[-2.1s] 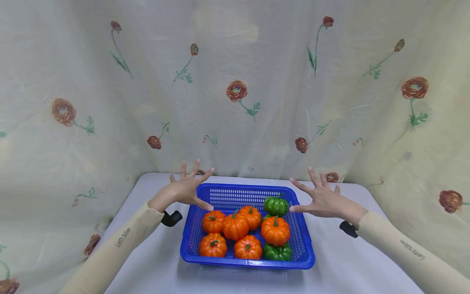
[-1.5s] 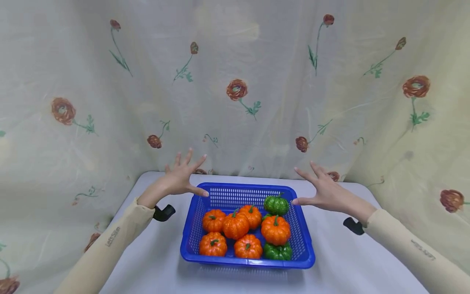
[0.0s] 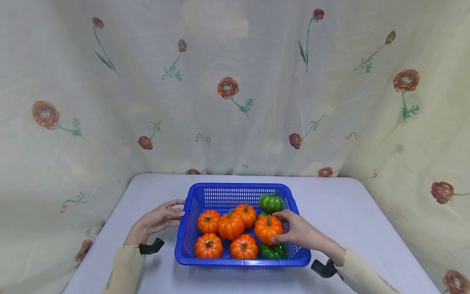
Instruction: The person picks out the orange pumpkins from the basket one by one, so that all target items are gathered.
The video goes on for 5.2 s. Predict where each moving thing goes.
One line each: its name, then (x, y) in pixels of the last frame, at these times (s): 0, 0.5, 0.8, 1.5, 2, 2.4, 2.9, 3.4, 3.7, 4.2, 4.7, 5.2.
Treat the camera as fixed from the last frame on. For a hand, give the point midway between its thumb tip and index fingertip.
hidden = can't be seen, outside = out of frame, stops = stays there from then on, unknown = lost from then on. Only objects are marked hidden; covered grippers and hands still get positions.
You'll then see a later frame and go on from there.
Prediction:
orange pumpkin: (269, 229) (279, 223) (291, 211) (312, 196) (316, 206) (314, 209) stops
right hand: (275, 221) (286, 213) (297, 203) (317, 192) (320, 201) (319, 204) (319, 203) (305, 194) (281, 203) (249, 214) (237, 216) (241, 215)

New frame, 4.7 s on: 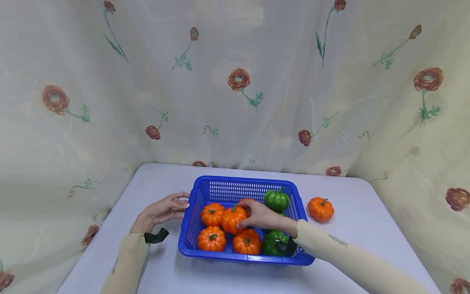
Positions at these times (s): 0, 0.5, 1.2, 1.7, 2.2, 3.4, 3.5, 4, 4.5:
orange pumpkin: (235, 220) (238, 218) (265, 209) (300, 204) (338, 209) (348, 222) (348, 222) stops
right hand: (242, 211) (245, 210) (272, 201) (306, 197) (341, 203) (352, 215) (352, 214) (341, 199) (303, 194)

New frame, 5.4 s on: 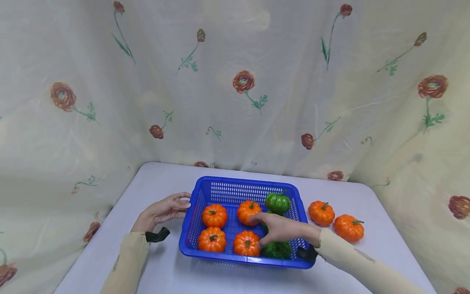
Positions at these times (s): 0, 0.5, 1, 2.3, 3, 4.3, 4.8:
orange pumpkin: (248, 244) (247, 244) (246, 240) (328, 218) (332, 232) (325, 231) (325, 231)
right hand: (256, 227) (252, 234) (251, 232) (327, 211) (331, 222) (313, 202) (277, 203)

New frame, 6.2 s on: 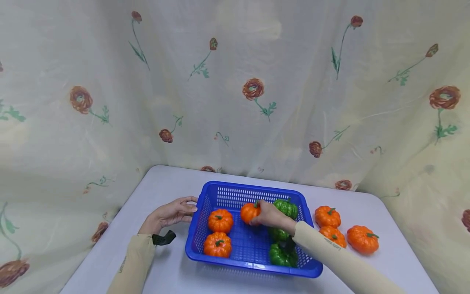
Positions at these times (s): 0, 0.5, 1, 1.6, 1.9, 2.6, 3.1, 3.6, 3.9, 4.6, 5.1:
orange pumpkin: (251, 214) (249, 220) (268, 228) (324, 237) (347, 246) (362, 252) stops
right hand: (257, 210) (254, 215) (272, 219) (325, 229) (348, 237) (363, 244) (361, 241) (345, 222) (315, 213) (256, 228) (232, 233)

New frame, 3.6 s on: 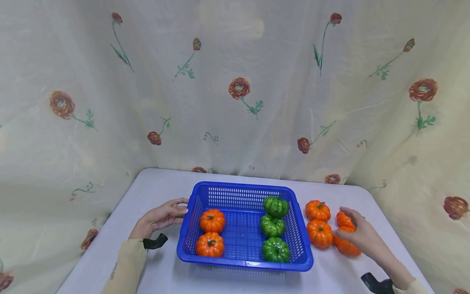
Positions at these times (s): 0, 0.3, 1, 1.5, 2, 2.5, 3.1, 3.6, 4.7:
orange pumpkin: (210, 245) (210, 245) (210, 245) (210, 245) (209, 245) (219, 242) (259, 232) (310, 232) (336, 255)
right hand: (334, 215) (304, 208) (247, 226) (224, 232) (218, 235) (227, 232) (265, 221) (312, 222) (339, 246)

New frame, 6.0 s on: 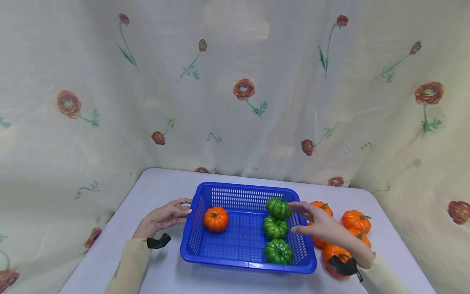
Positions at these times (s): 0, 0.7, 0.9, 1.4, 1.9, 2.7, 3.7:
orange pumpkin: (216, 219) (216, 219) (216, 219) (216, 219) (227, 220) (314, 239) (376, 268)
right hand: (292, 212) (234, 211) (229, 211) (223, 214) (235, 212) (316, 229) (378, 258)

